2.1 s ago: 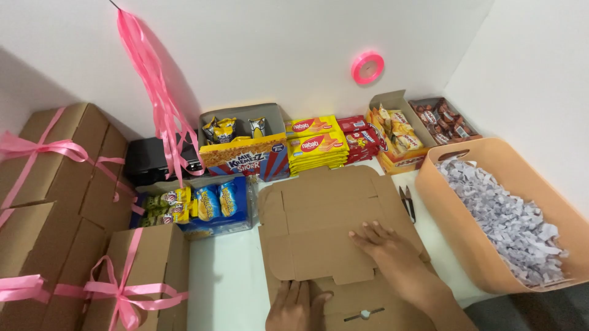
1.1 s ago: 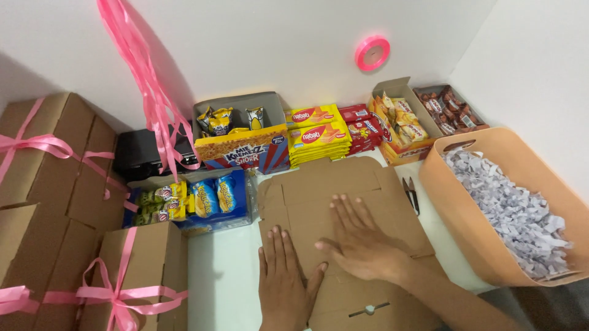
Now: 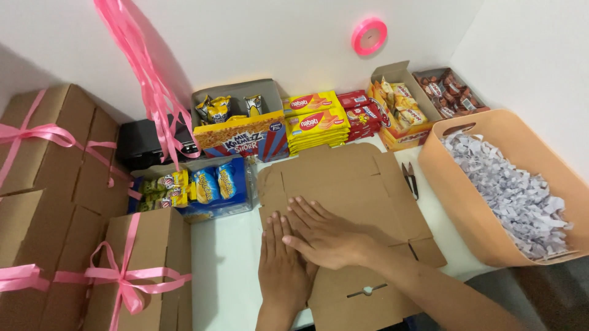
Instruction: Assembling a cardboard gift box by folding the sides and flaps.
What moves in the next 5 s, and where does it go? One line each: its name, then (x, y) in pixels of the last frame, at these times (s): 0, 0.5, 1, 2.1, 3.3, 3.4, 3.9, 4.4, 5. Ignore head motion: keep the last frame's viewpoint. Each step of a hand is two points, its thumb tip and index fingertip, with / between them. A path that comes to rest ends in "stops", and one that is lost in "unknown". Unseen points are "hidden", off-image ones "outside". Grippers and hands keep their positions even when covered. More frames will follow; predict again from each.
left hand: (315, 251)/(284, 218) (322, 248)/(282, 219) (319, 248)/(282, 219) (314, 246)/(280, 219) (318, 272)/(302, 212) (315, 272)/(302, 212) (299, 215)/(295, 219) (292, 199)/(267, 177) (295, 196)/(273, 174)
right hand: (286, 239)/(286, 210) (357, 212)/(372, 182) (287, 227)/(287, 198) (299, 239)/(299, 207) (386, 251)/(380, 215) (388, 250)/(380, 216) (388, 197)/(396, 206) (377, 183)/(382, 147) (368, 186)/(362, 153)

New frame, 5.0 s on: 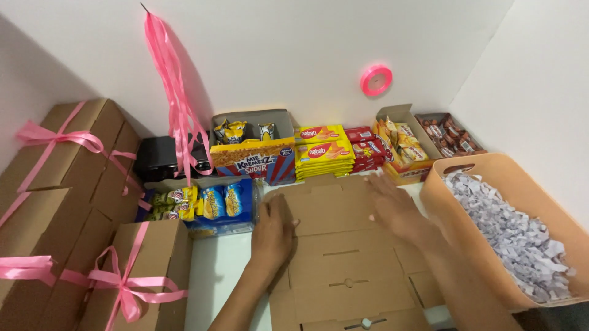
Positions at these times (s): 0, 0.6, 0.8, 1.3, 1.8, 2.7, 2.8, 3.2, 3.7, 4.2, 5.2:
left hand: (298, 219)/(278, 196) (294, 222)/(287, 207) (294, 223)/(287, 204) (295, 225)/(292, 202) (296, 220)/(285, 201) (285, 220)/(283, 202) (285, 219)/(283, 202) (288, 229)/(285, 212) (288, 235)/(284, 209) stops
right hand: (368, 217)/(364, 185) (326, 222)/(336, 194) (326, 223)/(336, 194) (301, 226)/(306, 201) (340, 215)/(349, 197) (312, 224)/(318, 204) (332, 221)/(338, 201) (358, 217)/(367, 198) (356, 219)/(366, 196) (298, 224)/(305, 200) (338, 221)/(346, 198)

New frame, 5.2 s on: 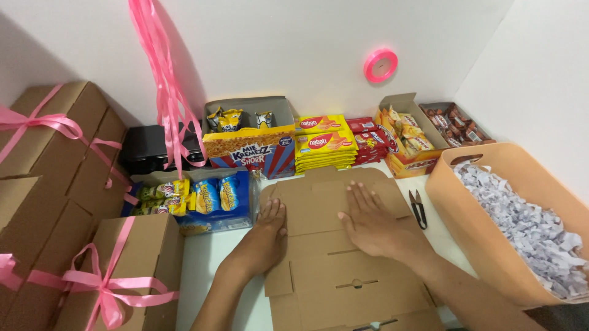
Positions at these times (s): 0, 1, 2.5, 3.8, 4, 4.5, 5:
right hand: (341, 213)/(349, 189) (365, 218)/(369, 191) (325, 255)/(338, 215) (300, 222)/(305, 195) (290, 223)/(292, 197) (359, 211)/(368, 186) (290, 227)/(293, 199)

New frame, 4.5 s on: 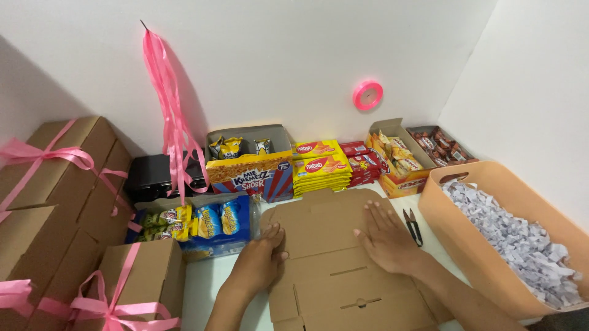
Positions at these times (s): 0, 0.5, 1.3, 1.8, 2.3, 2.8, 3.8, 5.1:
left hand: (283, 256)/(284, 228) (283, 256)/(283, 229) (297, 250)/(294, 237) (310, 240)/(294, 217) (310, 240)/(295, 217) (308, 239)/(295, 216) (304, 241)/(295, 218) (360, 216)/(363, 211)
right hand: (357, 232)/(365, 208) (292, 249)/(293, 222) (349, 238)/(355, 211) (350, 238)/(355, 211) (349, 239)/(355, 212) (348, 239)/(352, 212) (367, 234)/(369, 206) (368, 239)/(367, 205)

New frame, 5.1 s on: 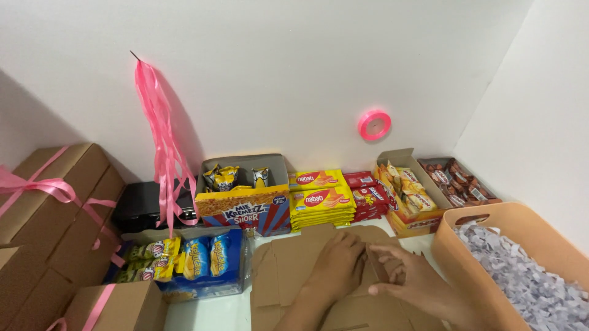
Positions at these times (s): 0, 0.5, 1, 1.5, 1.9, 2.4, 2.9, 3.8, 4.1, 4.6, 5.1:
flat brown cardboard box blank: (341, 308) (343, 314) (345, 316) stops
left hand: (362, 259)/(365, 253) (377, 289)/(366, 246) (371, 281)/(369, 254) stops
right hand: (370, 287)/(370, 245) (377, 289)/(371, 263) (383, 303)/(375, 278) (375, 278)/(369, 258) (384, 289)/(375, 270) (394, 295)/(379, 276) (387, 288)/(376, 267) (386, 277)/(369, 265) (378, 265)/(366, 258) (385, 286)/(369, 271) (395, 306)/(382, 282)

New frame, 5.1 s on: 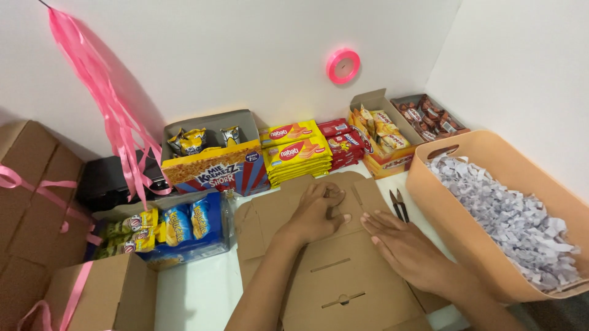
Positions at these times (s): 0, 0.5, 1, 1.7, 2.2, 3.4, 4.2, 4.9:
left hand: (349, 218)/(346, 197) (345, 218)/(346, 195) (342, 218)/(344, 198) (297, 225)/(298, 208) (276, 216)/(263, 205) (269, 223)/(252, 212) (267, 211)/(260, 203) (327, 274)/(304, 245)
right hand: (373, 238)/(360, 219) (352, 204)/(339, 193) (360, 219)/(349, 212) (344, 215)/(332, 199) (346, 218)/(333, 206) (337, 211)/(339, 193) (291, 228)/(285, 206) (304, 217)/(289, 205)

